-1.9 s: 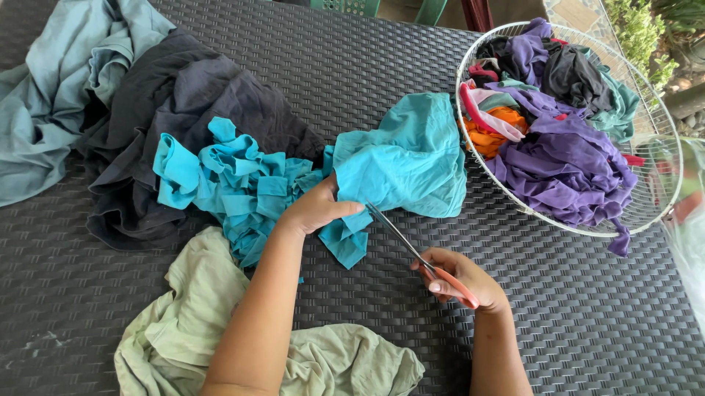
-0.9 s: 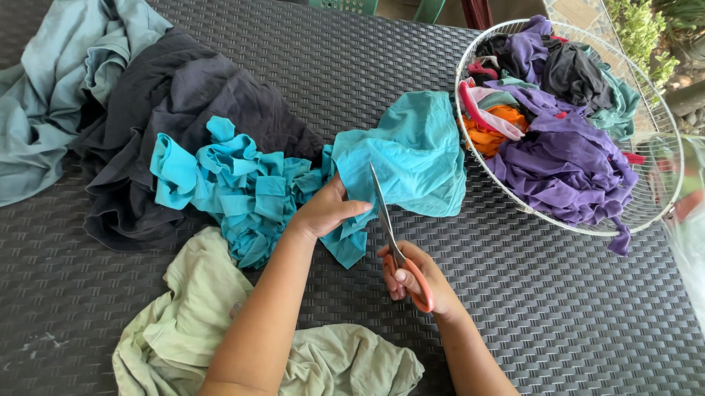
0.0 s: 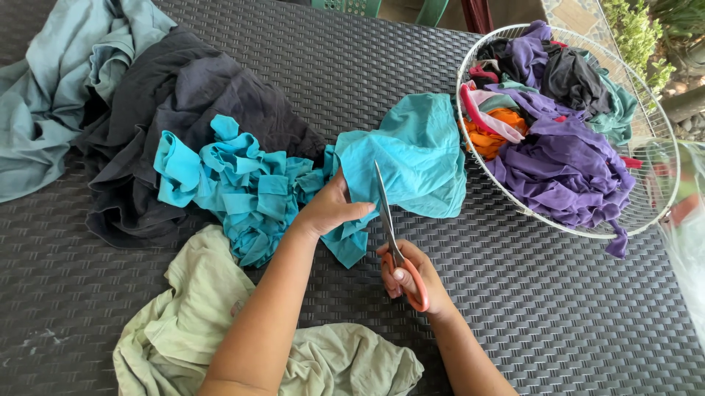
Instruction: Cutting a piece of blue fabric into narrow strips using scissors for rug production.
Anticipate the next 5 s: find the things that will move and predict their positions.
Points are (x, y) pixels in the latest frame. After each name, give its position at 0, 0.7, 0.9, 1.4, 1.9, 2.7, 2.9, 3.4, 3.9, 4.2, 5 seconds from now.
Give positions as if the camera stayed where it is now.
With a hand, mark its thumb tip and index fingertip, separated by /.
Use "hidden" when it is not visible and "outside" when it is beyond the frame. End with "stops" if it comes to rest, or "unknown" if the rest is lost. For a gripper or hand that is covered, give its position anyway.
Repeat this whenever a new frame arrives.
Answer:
left hand: (369, 206)/(368, 157) (369, 208)/(367, 155) (369, 207)/(367, 153) (369, 181)/(373, 159) (378, 192)/(377, 154) (383, 201)/(380, 155) (384, 202)/(382, 155) (383, 202)/(381, 154) (381, 197)/(381, 161) (364, 177)/(370, 165) (387, 196)/(386, 163)

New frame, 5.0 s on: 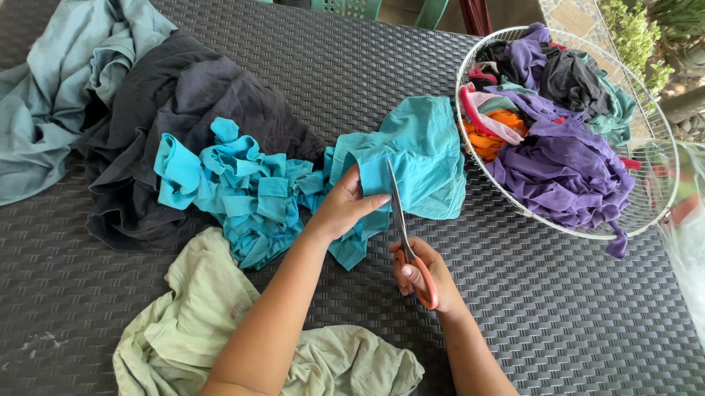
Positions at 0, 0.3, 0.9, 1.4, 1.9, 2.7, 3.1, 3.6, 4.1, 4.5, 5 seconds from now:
orange-handled scissors: (409, 251) (408, 251) (411, 252) (411, 257) (399, 254) (399, 262) (440, 260) (399, 246) (464, 259) (462, 267) (426, 279)
left hand: (386, 198)/(386, 165) (387, 201)/(387, 164) (379, 193)/(377, 161) (365, 184)/(370, 172) (373, 188)/(374, 161) (355, 165)/(374, 184) (361, 172)/(378, 168) (377, 184)/(387, 185) (383, 211)/(388, 210) (375, 195)/(381, 201) (373, 188)/(378, 177)
right hand: (406, 270)/(391, 250) (405, 271)/(391, 250) (404, 267)/(397, 253) (404, 272)/(396, 261) (390, 270)/(384, 257) (394, 283)/(391, 264) (426, 257)/(431, 245) (399, 230)/(407, 238) (449, 278)/(464, 258) (446, 281)/(458, 267) (423, 304)/(408, 277)

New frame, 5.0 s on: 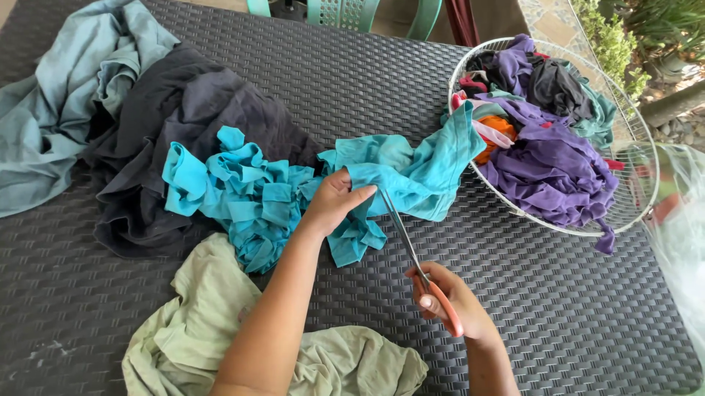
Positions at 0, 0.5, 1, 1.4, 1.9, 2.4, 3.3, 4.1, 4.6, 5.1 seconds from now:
orange-handled scissors: (423, 277) (414, 273) (412, 264) (412, 258) (414, 257) (406, 264) stops
left hand: (370, 190)/(375, 179) (376, 192)/(379, 178) (401, 213)/(402, 178) (401, 219)/(401, 172) (403, 224)/(401, 171) (388, 208)/(390, 181) (386, 216)/(388, 172) (385, 217)/(384, 167) (389, 223)/(390, 173) (389, 222)/(388, 170)
right hand: (421, 300)/(406, 275) (417, 293)/(398, 276) (413, 283)/(394, 262) (414, 277)/(394, 254) (413, 276)/(396, 256) (404, 283)/(391, 264) (404, 283)/(388, 263) (399, 285)/(387, 267) (402, 286)/(386, 263) (396, 278)/(386, 268)

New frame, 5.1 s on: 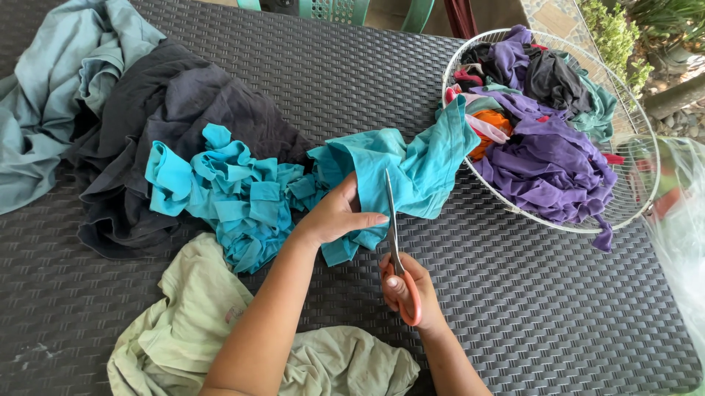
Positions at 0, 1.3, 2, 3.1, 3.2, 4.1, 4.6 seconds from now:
left hand: (384, 221)/(382, 169) (388, 224)/(385, 169) (376, 207)/(378, 168) (372, 200)/(370, 163) (367, 190)/(367, 166) (378, 208)/(377, 163) (383, 216)/(380, 166)

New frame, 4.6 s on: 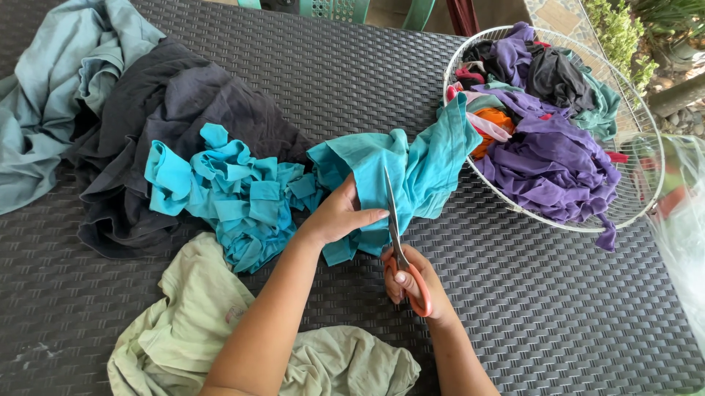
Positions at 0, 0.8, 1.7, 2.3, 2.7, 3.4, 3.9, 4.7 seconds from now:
left hand: (384, 215)/(381, 165) (379, 203)/(380, 177) (382, 212)/(382, 174) (382, 216)/(383, 177) (378, 210)/(380, 173) (387, 213)/(384, 167) (392, 226)/(386, 167) (391, 227)/(383, 166)
right hand: (399, 276)/(384, 259) (397, 278)/(389, 265) (409, 278)/(395, 265) (404, 279)/(395, 267) (403, 280)/(396, 269) (410, 278)/(394, 266) stops

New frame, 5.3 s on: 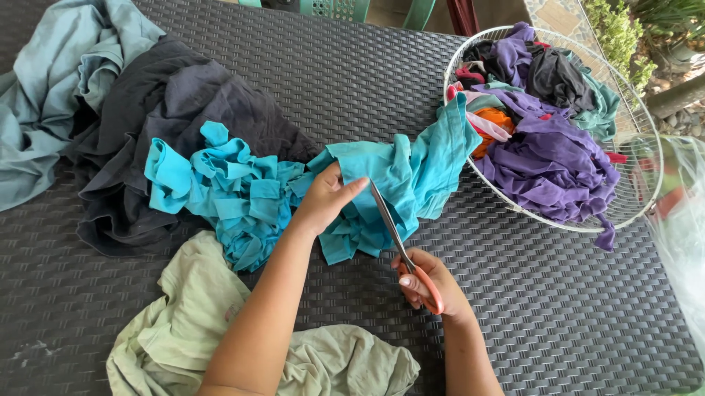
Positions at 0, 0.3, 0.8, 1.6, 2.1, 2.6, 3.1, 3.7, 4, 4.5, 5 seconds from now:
orange-handled scissors: (408, 261) (408, 261) (416, 274) (430, 261) (491, 281) (471, 206) (417, 270) (412, 287) (418, 291) (411, 277) (407, 269)
turquoise fabric piece: (400, 178) (401, 179) (403, 179) (381, 179) (396, 191) (395, 191) (398, 191) stops
left hand: (363, 180)/(368, 166) (377, 196)/(379, 169) (362, 174)/(374, 172) (314, 155)/(351, 144) (356, 175)/(372, 176) (359, 174)/(380, 176) (363, 202)/(376, 189) (367, 212)/(375, 181) (374, 213)/(378, 180) (382, 223)/(384, 180) (385, 227)/(386, 178)
right hand: (401, 279)/(395, 266) (410, 278)/(393, 264) (405, 293)/(406, 273) (423, 286)/(429, 267) (483, 304)/(486, 282) (460, 215)/(475, 216) (411, 293)/(403, 273) (410, 305)/(397, 293) (419, 308)/(401, 295) (414, 294)/(395, 280) (407, 289)/(392, 273)

